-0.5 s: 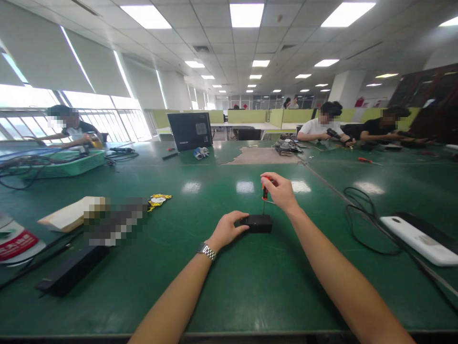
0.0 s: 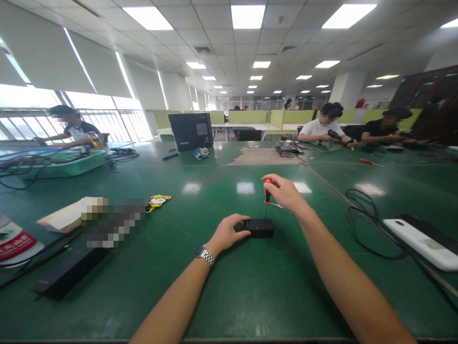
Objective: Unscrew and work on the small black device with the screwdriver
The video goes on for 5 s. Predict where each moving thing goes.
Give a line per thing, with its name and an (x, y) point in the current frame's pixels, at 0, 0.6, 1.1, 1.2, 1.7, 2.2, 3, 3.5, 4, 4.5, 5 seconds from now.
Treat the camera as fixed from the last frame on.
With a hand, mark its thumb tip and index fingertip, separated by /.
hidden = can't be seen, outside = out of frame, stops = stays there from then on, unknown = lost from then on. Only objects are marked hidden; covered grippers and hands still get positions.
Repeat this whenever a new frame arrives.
orange and black screwdriver: (267, 195) (259, 199) (259, 199) (260, 199) (259, 199) (259, 200) (259, 200) (258, 201) (258, 201) (260, 199) (258, 204)
right hand: (267, 185)/(262, 181) (257, 193)/(253, 188) (257, 194)/(254, 189) (257, 193)/(254, 189) (257, 194)/(254, 189) (257, 194)/(254, 190) (257, 195)/(254, 191) (256, 197)/(253, 192) (257, 197)/(254, 193) (258, 194)/(256, 190) (257, 192)/(254, 192)

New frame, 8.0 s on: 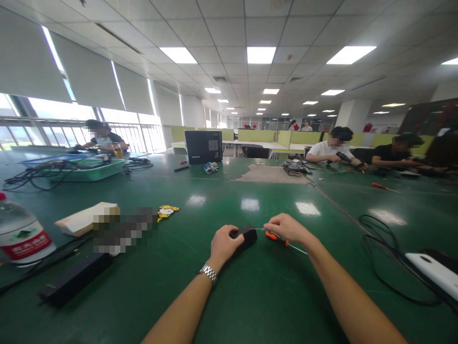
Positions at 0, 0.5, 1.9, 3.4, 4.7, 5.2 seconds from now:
black power adapter: (245, 238) (246, 237) (247, 236) (248, 236) hidden (71, 265)
black power adapter: (77, 278) (77, 278) (77, 278) (77, 278) (77, 278) (115, 280)
thin clear tester screwdriver: (266, 229) (262, 232) (264, 233) (288, 244) hidden hidden
left hand: (241, 235)/(239, 232) (243, 237)/(241, 233) (246, 239)/(243, 233) (248, 242)/(246, 234) unknown
right hand: (266, 227)/(271, 236) (263, 229)/(267, 234) (266, 230)/(271, 236) (267, 237)/(272, 240) (284, 218)/(288, 220) (273, 229)/(278, 231)

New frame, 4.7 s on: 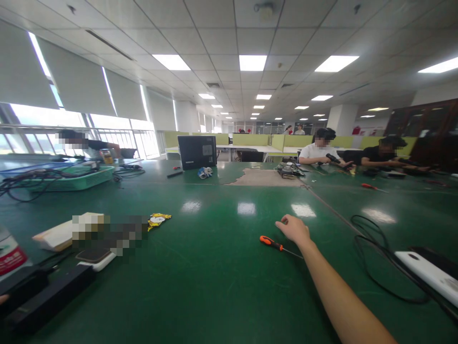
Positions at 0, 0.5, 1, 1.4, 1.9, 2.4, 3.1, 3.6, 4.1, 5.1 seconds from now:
black power adapter: (52, 302) (96, 300) (131, 298) (243, 271) (245, 272) stops
orange and black screwdriver: (274, 245) (274, 243) (270, 249) (262, 221) (254, 223) (255, 219) (251, 224) (256, 222) (252, 225) (258, 229)
right hand: (277, 222)/(282, 224) (267, 234)/(272, 235) (263, 251)/(264, 250) (261, 212)/(255, 205) (254, 216)/(250, 208) (256, 216)/(253, 207) (252, 220)/(249, 211) (255, 218)/(252, 209) (253, 222)/(248, 213) (254, 217)/(246, 217)

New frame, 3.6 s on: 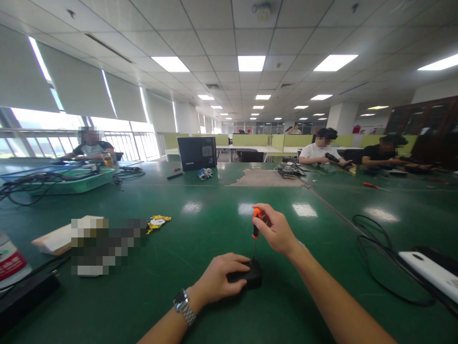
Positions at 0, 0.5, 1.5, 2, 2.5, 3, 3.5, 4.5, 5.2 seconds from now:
orange and black screwdriver: (256, 226) (252, 230) (256, 233) (254, 232) (262, 234) (254, 249) (245, 248) (243, 249) (246, 247)
right hand: (256, 220)/(252, 211) (253, 224)/(248, 215) (255, 218)/(247, 218) (252, 222)/(247, 214) (258, 226)/(261, 222) (252, 242)/(255, 238) (240, 228)/(240, 230) (241, 230)/(235, 237) (244, 225)/(238, 233)

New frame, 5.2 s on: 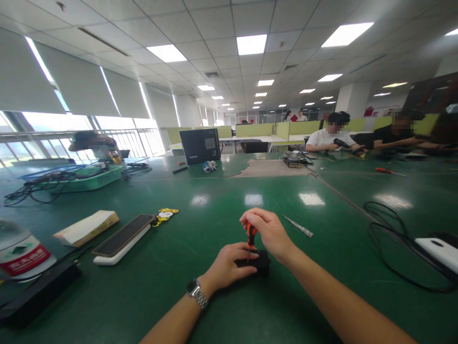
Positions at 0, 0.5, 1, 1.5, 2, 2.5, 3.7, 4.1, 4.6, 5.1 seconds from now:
black power adapter: (253, 263) (253, 263) (253, 262) (253, 263) (254, 263) (254, 262) (239, 246) stops
orange and black screwdriver: (251, 236) (248, 237) (249, 237) (247, 231) (253, 231) (260, 232) (292, 223) (281, 239) (279, 237) (283, 246)
thin clear tester screwdriver: (300, 227) (300, 227) (300, 227) (300, 227) (300, 227) hidden (277, 227) (268, 243) (268, 239) (260, 249)
left hand: (258, 273)/(261, 258) (258, 272)/(261, 257) (258, 272)/(260, 257) (258, 272)/(261, 259) (258, 272)/(261, 258) (258, 272)/(262, 257) (242, 246)/(240, 236) (238, 241)/(236, 234) (239, 242)/(236, 235) (242, 248)/(240, 238)
right hand: (249, 215)/(243, 223) (244, 220)/(238, 225) (246, 222)/(238, 223) (245, 235)/(235, 221) (245, 234)/(249, 228) (256, 231)/(263, 230) (283, 228)/(285, 235) (272, 243)/(274, 250) (270, 240)/(272, 248) (267, 249)/(271, 253)

